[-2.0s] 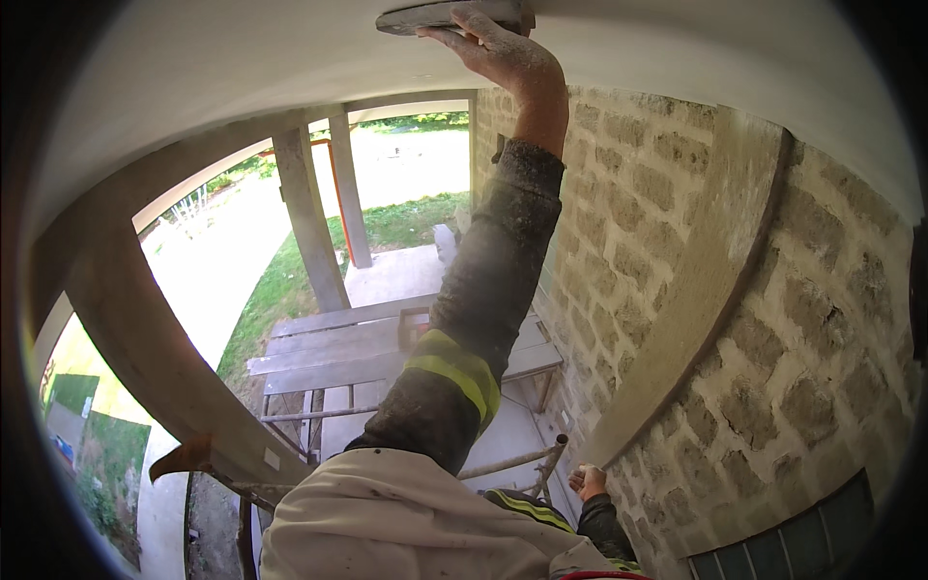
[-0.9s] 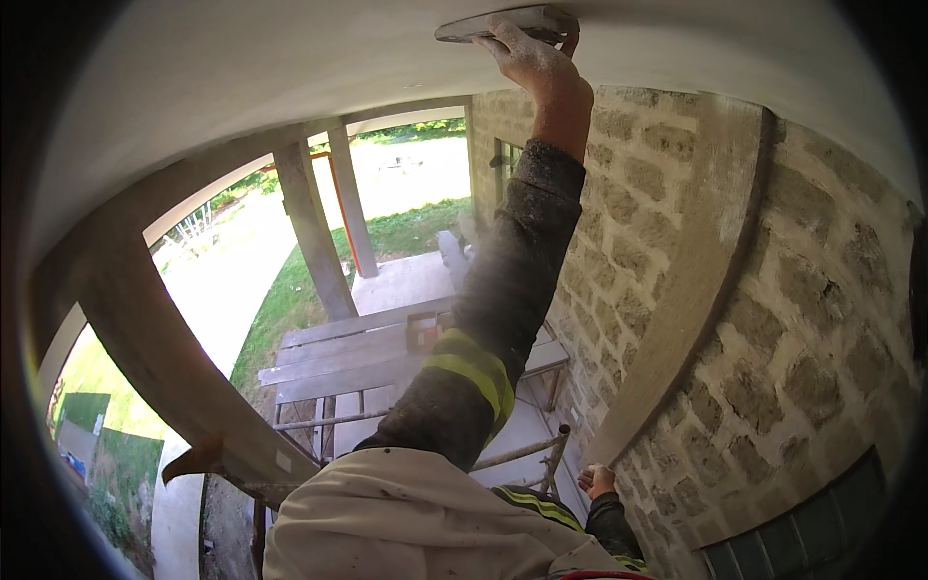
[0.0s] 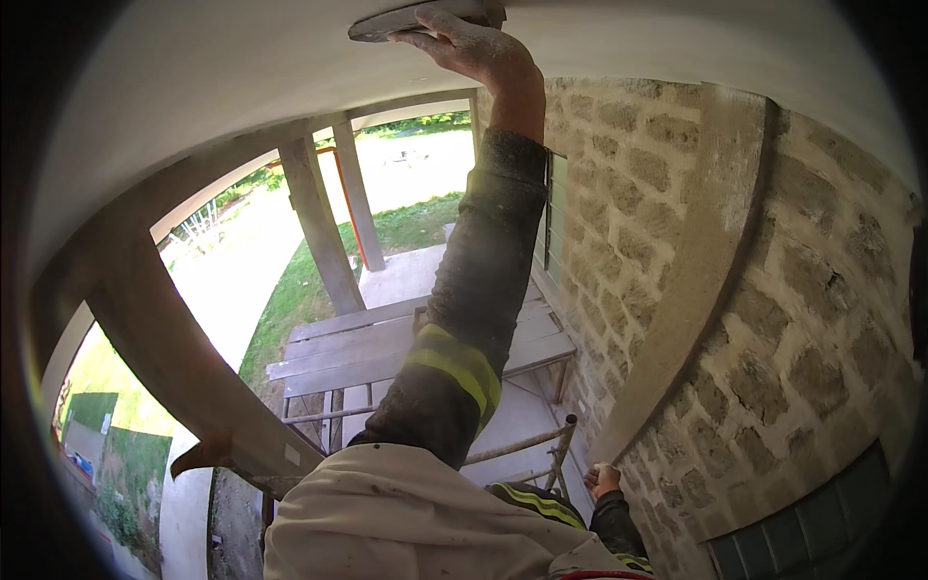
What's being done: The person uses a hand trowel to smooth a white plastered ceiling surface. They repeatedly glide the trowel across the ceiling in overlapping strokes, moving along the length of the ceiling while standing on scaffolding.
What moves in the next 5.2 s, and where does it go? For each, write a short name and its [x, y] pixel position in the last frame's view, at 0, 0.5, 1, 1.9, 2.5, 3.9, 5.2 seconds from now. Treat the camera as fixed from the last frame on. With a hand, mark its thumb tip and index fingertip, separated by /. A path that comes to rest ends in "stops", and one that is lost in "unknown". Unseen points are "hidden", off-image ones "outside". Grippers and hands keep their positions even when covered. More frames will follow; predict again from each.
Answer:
gray hand trowel: [425, 17] [427, 32] [438, 23] [463, 20] [377, 24] [411, 28] [444, 19]
left hand: [430, 27]/[406, 31] [409, 33]/[407, 38] [423, 27]/[411, 37] [426, 18]/[421, 30] [381, 35]/[348, 44] [396, 35]/[386, 43] [451, 21]/[412, 36]

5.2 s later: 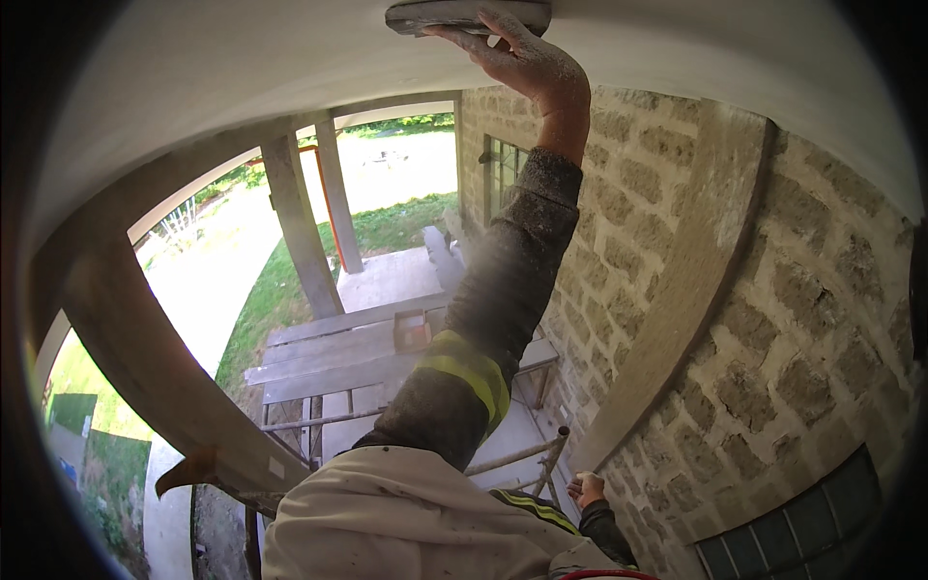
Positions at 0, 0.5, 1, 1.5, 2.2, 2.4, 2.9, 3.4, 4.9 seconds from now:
gray hand trowel: [468, 16] [497, 12] [442, 21] [446, 37] [416, 27] [465, 121] [480, 389] [367, 475] [188, 168]
left hand: [479, 20]/[429, 32] [517, 22]/[459, 26] [455, 22]/[399, 39] [411, 36]/[419, 39] [420, 35]/[398, 38] [448, 122]/[468, 121] [476, 395]/[461, 376] [353, 484]/[338, 464] [262, 569]/[262, 565]
right hand: [580, 475]/[578, 471] [584, 477]/[581, 472] [588, 482]/[587, 478] [589, 479]/[587, 475] [580, 475]/[577, 472] [563, 425]/[558, 420] [487, 409]/[477, 388] [370, 486]/[366, 459] [196, 165]/[192, 157]

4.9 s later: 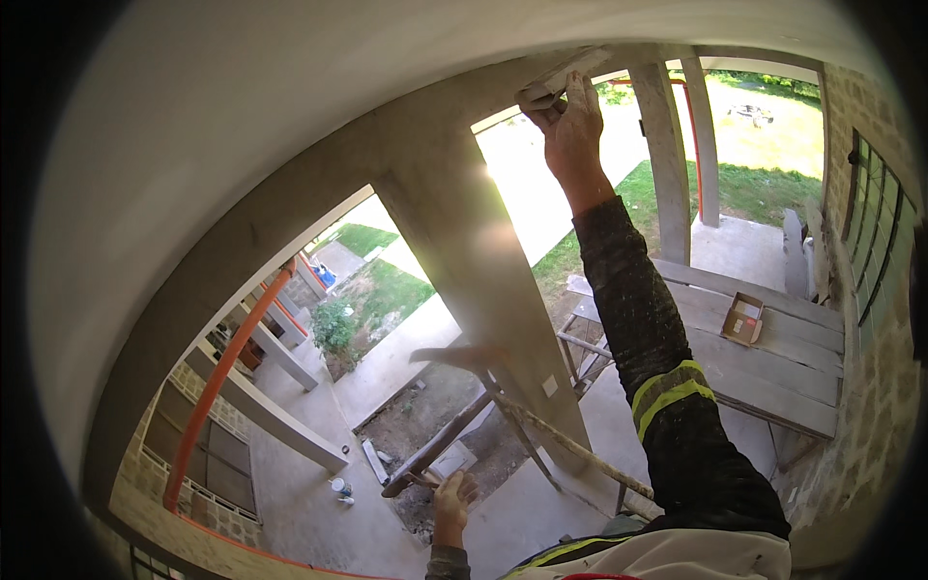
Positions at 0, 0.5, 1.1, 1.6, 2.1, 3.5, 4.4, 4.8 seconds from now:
gray hand trowel: [563, 80] [547, 27] [509, 43] [579, 14] [549, 30] [547, 22] [560, 27] [524, 28]
left hand: [457, 476]/[461, 471] [442, 493]/[445, 491] [532, 389]/[535, 382] [579, 402]/[582, 397] unknown
right hand: [575, 79]/[566, 68] [554, 18]/[552, 24] [535, 30]/[529, 43] [575, 15]/[579, 16] [565, 18]/[563, 23] [557, 10]/[552, 20] [568, 14]/[564, 20] [534, 16]/[534, 24]

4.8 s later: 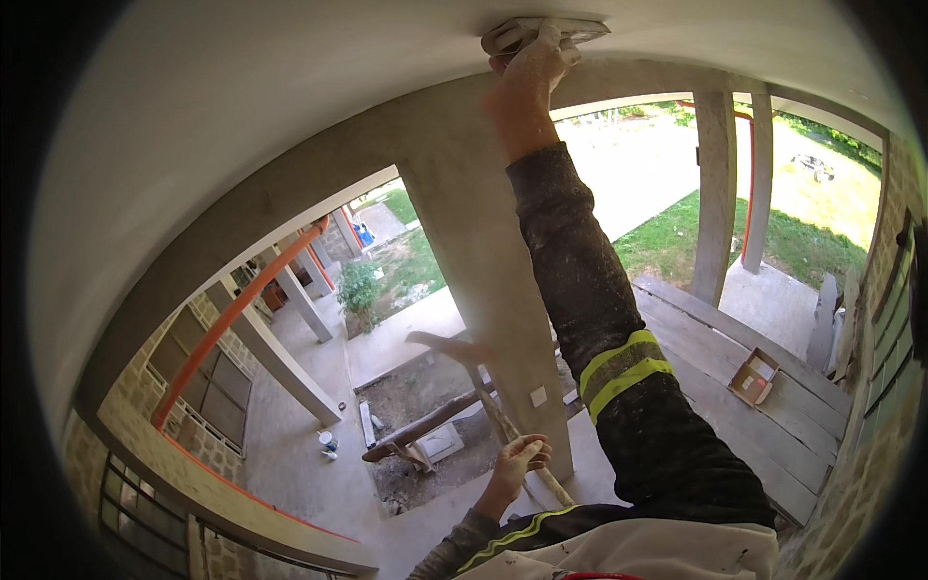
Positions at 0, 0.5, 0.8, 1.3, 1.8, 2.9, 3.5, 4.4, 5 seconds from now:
gray hand trowel: [544, 35] [561, 25] [578, 25] [552, 29] [575, 33] [502, 41] [479, 51] [571, 34] [530, 43]
right hand: [550, 22]/[559, 30] [566, 19]/[561, 23] [587, 20]/[582, 26] [575, 23]/[544, 28] [580, 14]/[556, 14] [511, 26]/[511, 32] [494, 32]/[501, 39] [581, 21]/[567, 19] [550, 32]/[542, 34]

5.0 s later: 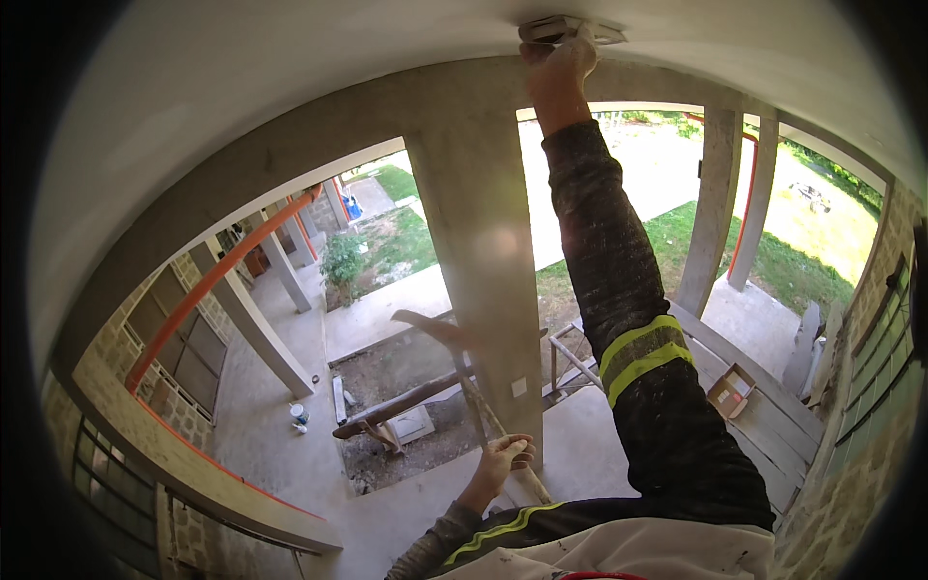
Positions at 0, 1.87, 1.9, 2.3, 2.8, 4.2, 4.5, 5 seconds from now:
gray hand trowel: [571, 32] [678, 35] [668, 37] [601, 35] [609, 16] [650, 26] [667, 29] [605, 16]
right hand: [595, 24]/[584, 25] [685, 36]/[670, 26] [676, 34]/[659, 26] [626, 27]/[622, 31] [603, 14]/[612, 17] [644, 24]/[641, 23] [660, 27]/[661, 25] [603, 11]/[612, 13]

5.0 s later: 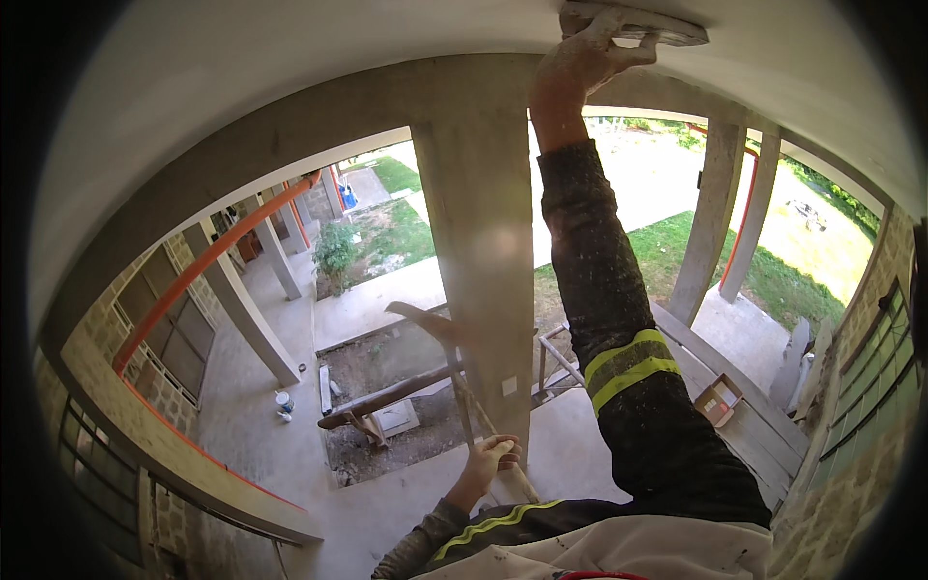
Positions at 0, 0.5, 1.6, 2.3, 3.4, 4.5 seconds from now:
gray hand trowel: [632, 23] [552, 18] [650, 32] [672, 45] [656, 165] [726, 60]
left hand: [507, 443]/[514, 441] [501, 443]/[508, 441] [511, 442]/[518, 440] [522, 443]/[530, 442] [630, 148]/[647, 153] [702, 48]/[710, 50]
right hand: [633, 19]/[639, 21] [562, 12]/[557, 21] [669, 25]/[650, 28] [692, 36]/[668, 33] [693, 225]/[668, 214] [647, 423]/[642, 419]

